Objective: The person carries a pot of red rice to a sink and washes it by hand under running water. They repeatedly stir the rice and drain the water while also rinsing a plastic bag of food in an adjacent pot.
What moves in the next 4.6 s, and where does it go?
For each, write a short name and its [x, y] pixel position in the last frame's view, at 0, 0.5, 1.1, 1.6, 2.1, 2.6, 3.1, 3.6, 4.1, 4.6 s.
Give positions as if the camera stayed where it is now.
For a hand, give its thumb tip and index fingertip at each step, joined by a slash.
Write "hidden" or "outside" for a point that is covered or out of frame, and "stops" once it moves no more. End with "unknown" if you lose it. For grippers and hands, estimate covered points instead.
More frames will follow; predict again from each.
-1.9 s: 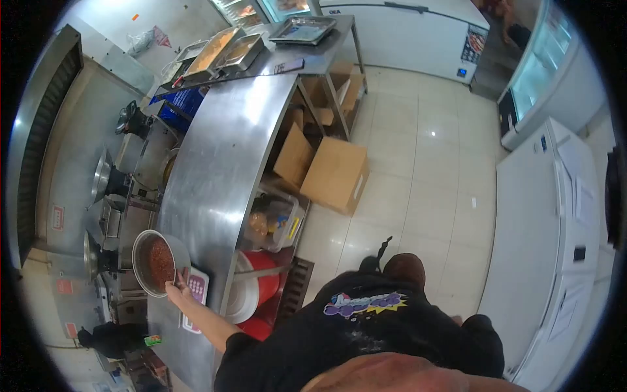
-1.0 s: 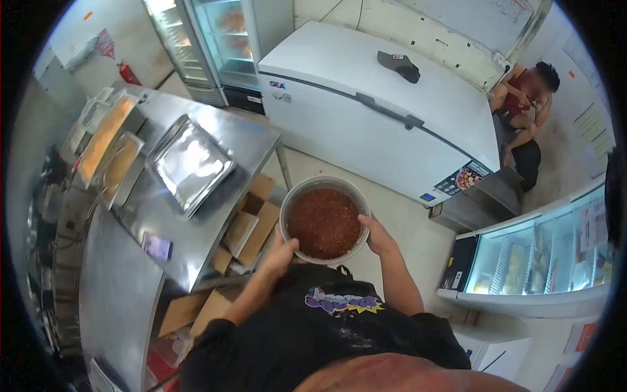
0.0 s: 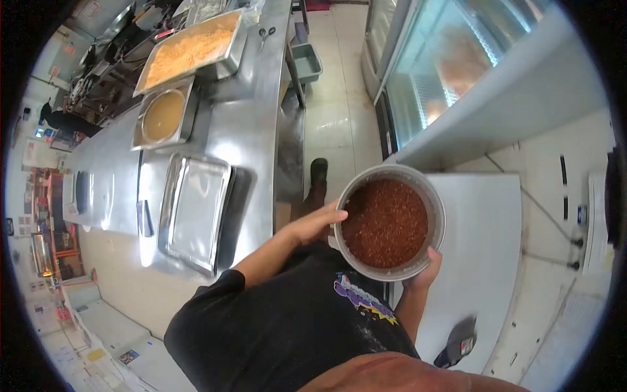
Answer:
metal pot of red rice: [389, 222] [362, 44] outside outside outside outside outside hidden hidden hidden
left hand: [345, 214]/[352, 195] [325, 27]/[332, 29] outside outside outside outside unknown
right hand: [431, 249]/[416, 230] [406, 60]/[395, 62] outside outside outside outside outside unknown

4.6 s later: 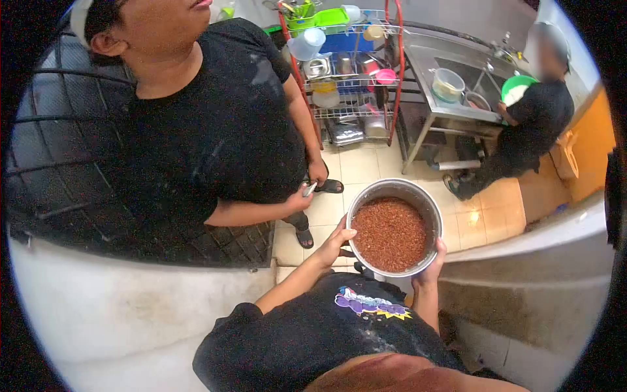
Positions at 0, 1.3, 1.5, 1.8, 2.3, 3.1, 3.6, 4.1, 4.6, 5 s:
metal pot of red rice: [394, 228] [398, 198] [395, 198] [396, 196] [390, 203] [388, 207] [388, 212] [380, 213] stops
left hand: [355, 233]/[354, 213] [359, 193]/[363, 189] [358, 193]/[362, 190] [358, 190]/[363, 187] [355, 199]/[357, 195] [356, 213]/[359, 210] [358, 219]/[357, 206] [349, 219]/[351, 212] [345, 211]/[344, 211] [294, 169]/[291, 181]
right hand: [442, 241]/[427, 229] [436, 209]/[425, 205] [432, 211]/[422, 206] [433, 208]/[423, 204] [426, 211]/[416, 209] [425, 209]/[416, 207] [426, 213]/[416, 210] [410, 222]/[405, 218] stops

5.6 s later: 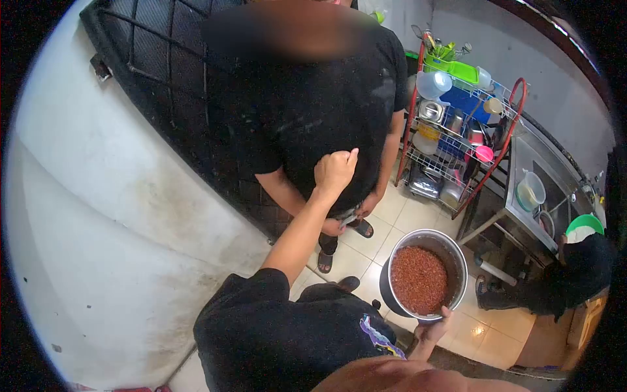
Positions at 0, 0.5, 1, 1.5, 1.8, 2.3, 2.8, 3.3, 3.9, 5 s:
metal pot of red rice: [425, 275] [418, 277] [421, 276] [418, 278] [415, 281] [414, 281] [429, 263] [453, 269] [454, 287] [448, 292]
left hand: [356, 152]/[348, 164] [377, 166]/[371, 175] [383, 254]/[385, 259] [379, 252]/[389, 259] [382, 267]/[384, 266] [376, 265]/[387, 268] [408, 232]/[412, 229] [422, 201]/[426, 209] [356, 216]/[360, 197] [411, 290]/[423, 277]
right hand: [445, 307]/[443, 295] [440, 309]/[439, 294] [439, 309]/[438, 300] [439, 308]/[440, 293] [438, 308]/[440, 294] [445, 303]/[445, 293] [437, 300]/[431, 287] [453, 300]/[454, 293] [455, 311]/[456, 310] [448, 321]/[457, 317]

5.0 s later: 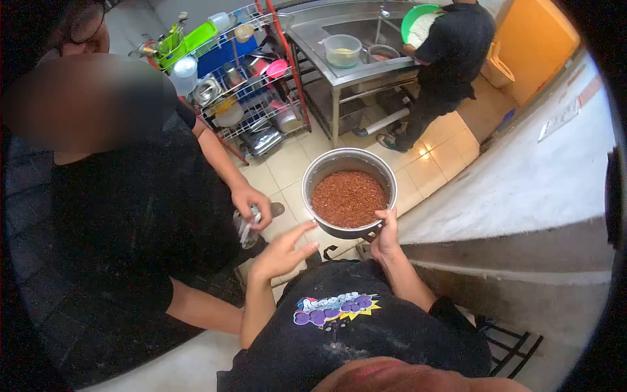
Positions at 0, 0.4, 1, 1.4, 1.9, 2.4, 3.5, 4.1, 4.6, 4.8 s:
metal pot of red rice: [349, 192] [349, 189] [357, 182] [341, 244] [345, 350] outside outside outside outside outside
left hand: [309, 239]/[306, 217] [311, 235]/[304, 216] [294, 279]/[292, 264] [306, 331]/[301, 319] [292, 383]/[290, 370] outside/[314, 391] outside outside outside outside
right hand: [379, 212]/[385, 196] [380, 205]/[385, 191] [392, 203]/[383, 193] [374, 262]/[365, 249] [365, 373]/[364, 356] outside outside outside outside outside

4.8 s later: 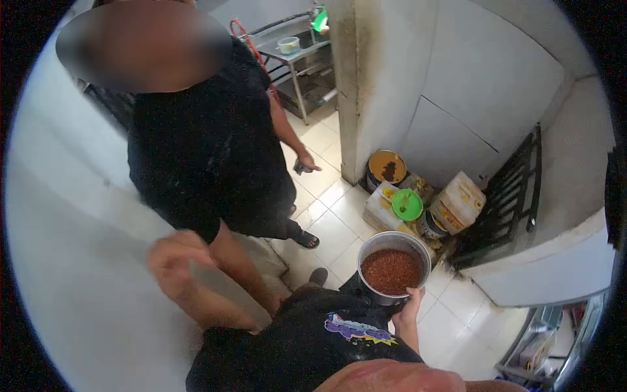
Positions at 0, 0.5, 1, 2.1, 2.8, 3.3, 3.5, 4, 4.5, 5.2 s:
metal pot of red rice: [393, 267] [395, 266] [415, 266] [428, 188] [408, 206] [342, 215] [311, 221] [310, 216] [341, 221] [340, 218]
left hand: [190, 280]/[206, 261] [328, 279]/[325, 293] [310, 268]/[305, 271] [308, 239]/[307, 241] [331, 260]/[329, 262] [304, 231]/[316, 230] [280, 239]/[296, 237] [289, 237]/[296, 236] [354, 247]/[346, 247] [353, 243]/[343, 242]
right hand: [411, 288]/[417, 278] [413, 288]/[412, 278] [428, 290]/[435, 283] [454, 201]/[448, 195] [437, 209]/[427, 203] [377, 216]/[368, 202] [347, 219]/[341, 205] [343, 214]/[334, 205] [354, 192]/[338, 193] [355, 207]/[338, 196]

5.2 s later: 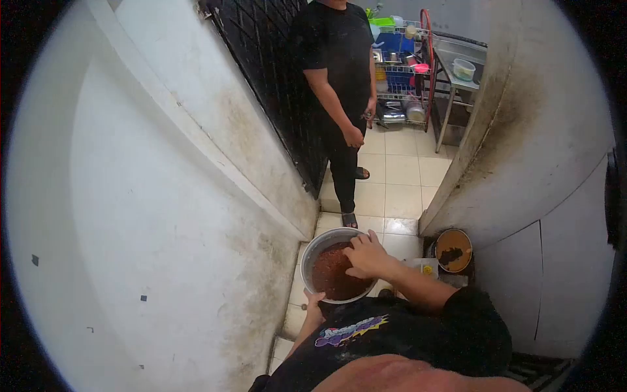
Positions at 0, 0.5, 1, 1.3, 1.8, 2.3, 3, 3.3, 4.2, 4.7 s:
metal pot of red rice: [339, 266] [345, 269] [344, 276] [341, 278] [334, 278] [336, 288] [337, 280] [339, 257] [373, 129] [349, 85]
left hand: [321, 292]/[323, 283] [319, 293]/[312, 271] [318, 298]/[313, 280] [316, 301]/[310, 285] [310, 305]/[306, 289] [307, 307]/[306, 291] [311, 301]/[318, 295] [313, 279]/[320, 273] [350, 133]/[353, 137] [333, 88]/[335, 93]
right hand: [348, 272]/[347, 250] [330, 280]/[335, 246] [324, 291]/[323, 265] [328, 299]/[320, 280] [327, 290]/[323, 276] [325, 307]/[324, 276] [337, 291]/[337, 284] [336, 257]/[332, 254] [361, 115]/[365, 116] [342, 86]/[336, 78]

